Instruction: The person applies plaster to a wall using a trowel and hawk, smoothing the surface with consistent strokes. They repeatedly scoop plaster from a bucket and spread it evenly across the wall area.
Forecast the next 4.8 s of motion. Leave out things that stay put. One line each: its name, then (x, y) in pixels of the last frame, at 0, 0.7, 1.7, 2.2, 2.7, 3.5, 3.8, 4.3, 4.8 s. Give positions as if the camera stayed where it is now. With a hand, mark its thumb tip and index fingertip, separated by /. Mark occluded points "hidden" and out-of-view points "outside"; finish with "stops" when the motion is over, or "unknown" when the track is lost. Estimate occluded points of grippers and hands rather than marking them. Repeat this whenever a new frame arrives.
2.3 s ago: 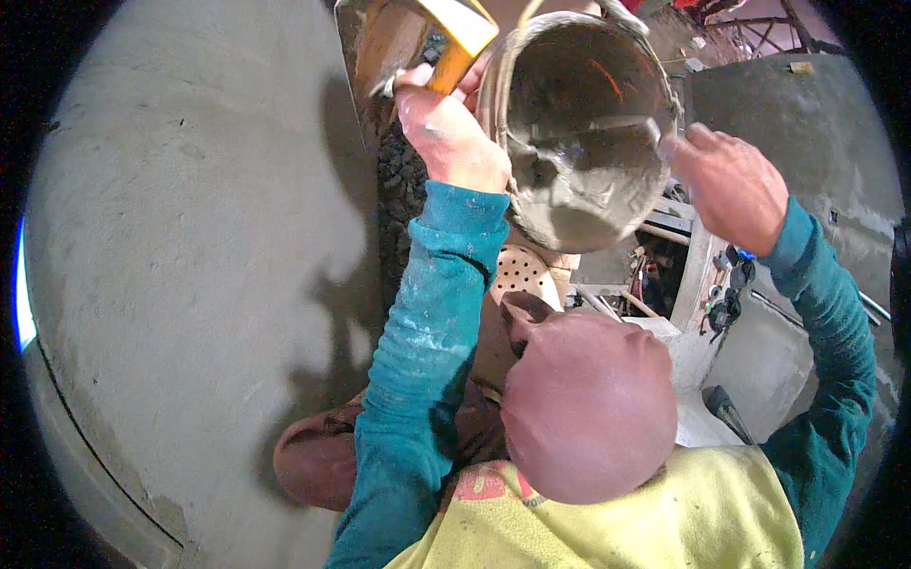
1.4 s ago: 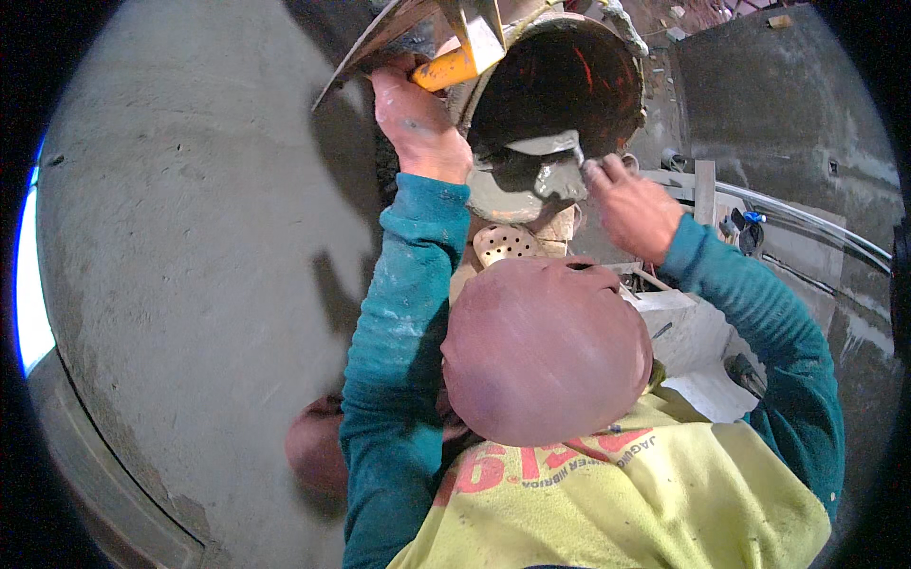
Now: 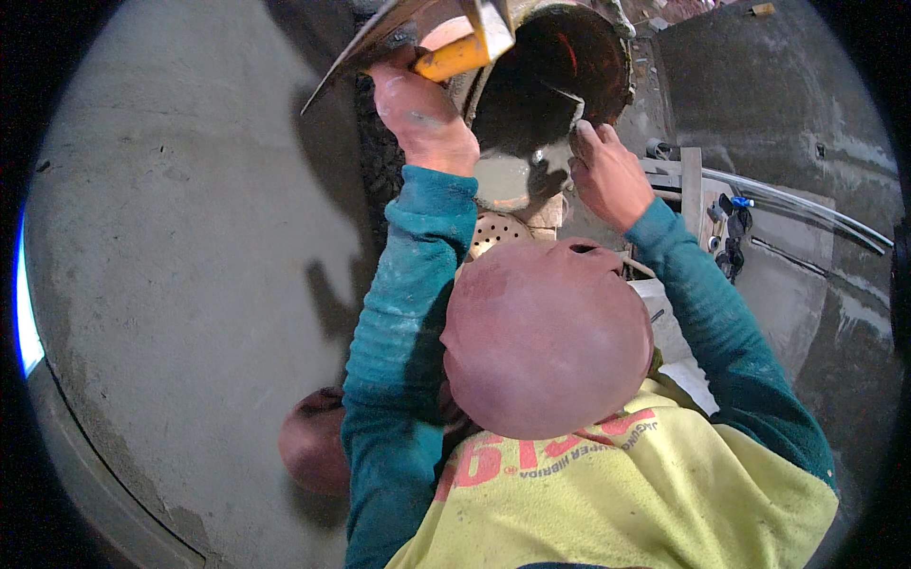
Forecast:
mortar-stained orange bucket: (538, 102) (563, 127) (520, 127) (507, 113) (500, 82) (468, 41) (459, 51) stops
rectangular plastering float with yellow handle: (410, 36) (471, 68) (333, 97) (304, 99) (289, 77) (272, 95) (309, 125) (309, 161) (304, 181)
mason's trowel with wooden handle: (567, 102) hidden (510, 182) (507, 185) (561, 122) (588, 63) (571, 53) (439, 45) (197, 242)
left hand: (389, 53)/(417, 41) (427, 82)/(452, 75) (371, 113)/(380, 93) (341, 110)/(381, 87) (323, 102)/(370, 90) (315, 126)/(343, 106) (314, 164)/(325, 142) (350, 169)/(324, 154) (365, 162)/(322, 145)
right hand: (584, 173)/(582, 143) (589, 160)/(600, 147) (544, 207)/(548, 200) (556, 215)/(537, 227) (619, 175)/(587, 170) (670, 117)/(627, 112) (666, 109)/(622, 107) (689, 131)/(595, 95) (417, 297)/(297, 226)

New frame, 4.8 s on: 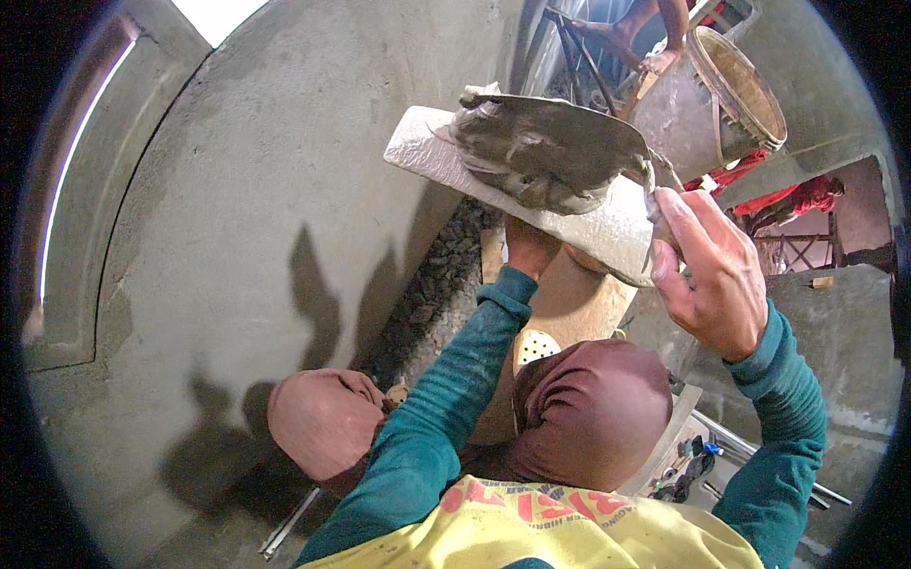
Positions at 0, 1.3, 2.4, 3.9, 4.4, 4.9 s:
rectangular plastering float with yellow handle: (524, 192) (393, 142) (159, 434) hidden hidden hidden
mason's trowel with wooden handle: (591, 154) (666, 230) hidden hidden hidden hidden
left hand: (567, 216)/(555, 185) (441, 181)/(402, 119) (186, 422)/(174, 416) unknown
right hand: (675, 253)/(668, 200) (677, 248)/(676, 238) (585, 162)/(585, 153) unknown

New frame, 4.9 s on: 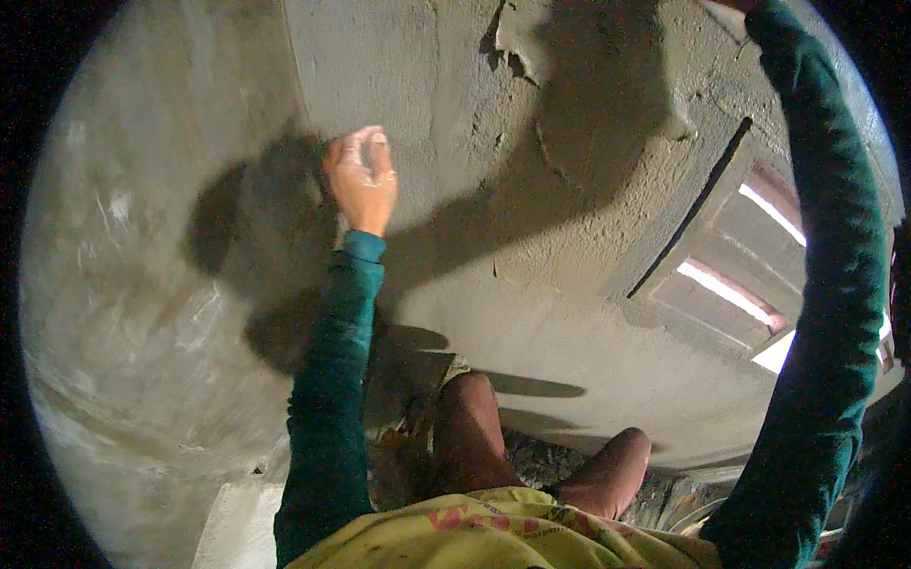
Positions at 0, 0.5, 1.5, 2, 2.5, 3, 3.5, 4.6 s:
rectangular plastering float with yellow handle: hidden hidden (607, 22) (772, 11) (617, 284) (534, 372) (542, 355) (657, 239)
left hand: (377, 140)/(374, 134) (260, 149)/(256, 140) (194, 165)/(164, 148) (374, 126)/(345, 93) (428, 115)/(382, 82) (416, 110)/(376, 76) (416, 132)/(359, 101) (400, 106)/(351, 79)
right hand: outside (732, 109)/(754, 97) (614, 72)/(635, 71) outside unknown

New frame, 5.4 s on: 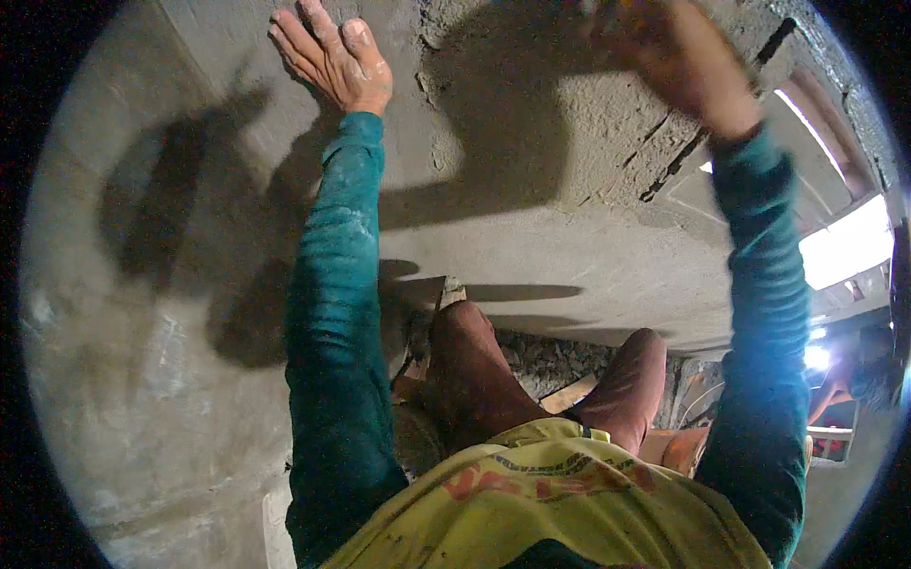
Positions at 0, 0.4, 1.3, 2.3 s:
rectangular plastering float with yellow handle: (626, 21) (594, 23) (504, 40) outside
left hand: (370, 21)/outside (379, 16)/outside (290, 100)/(237, 89) (266, 106)/(226, 84)

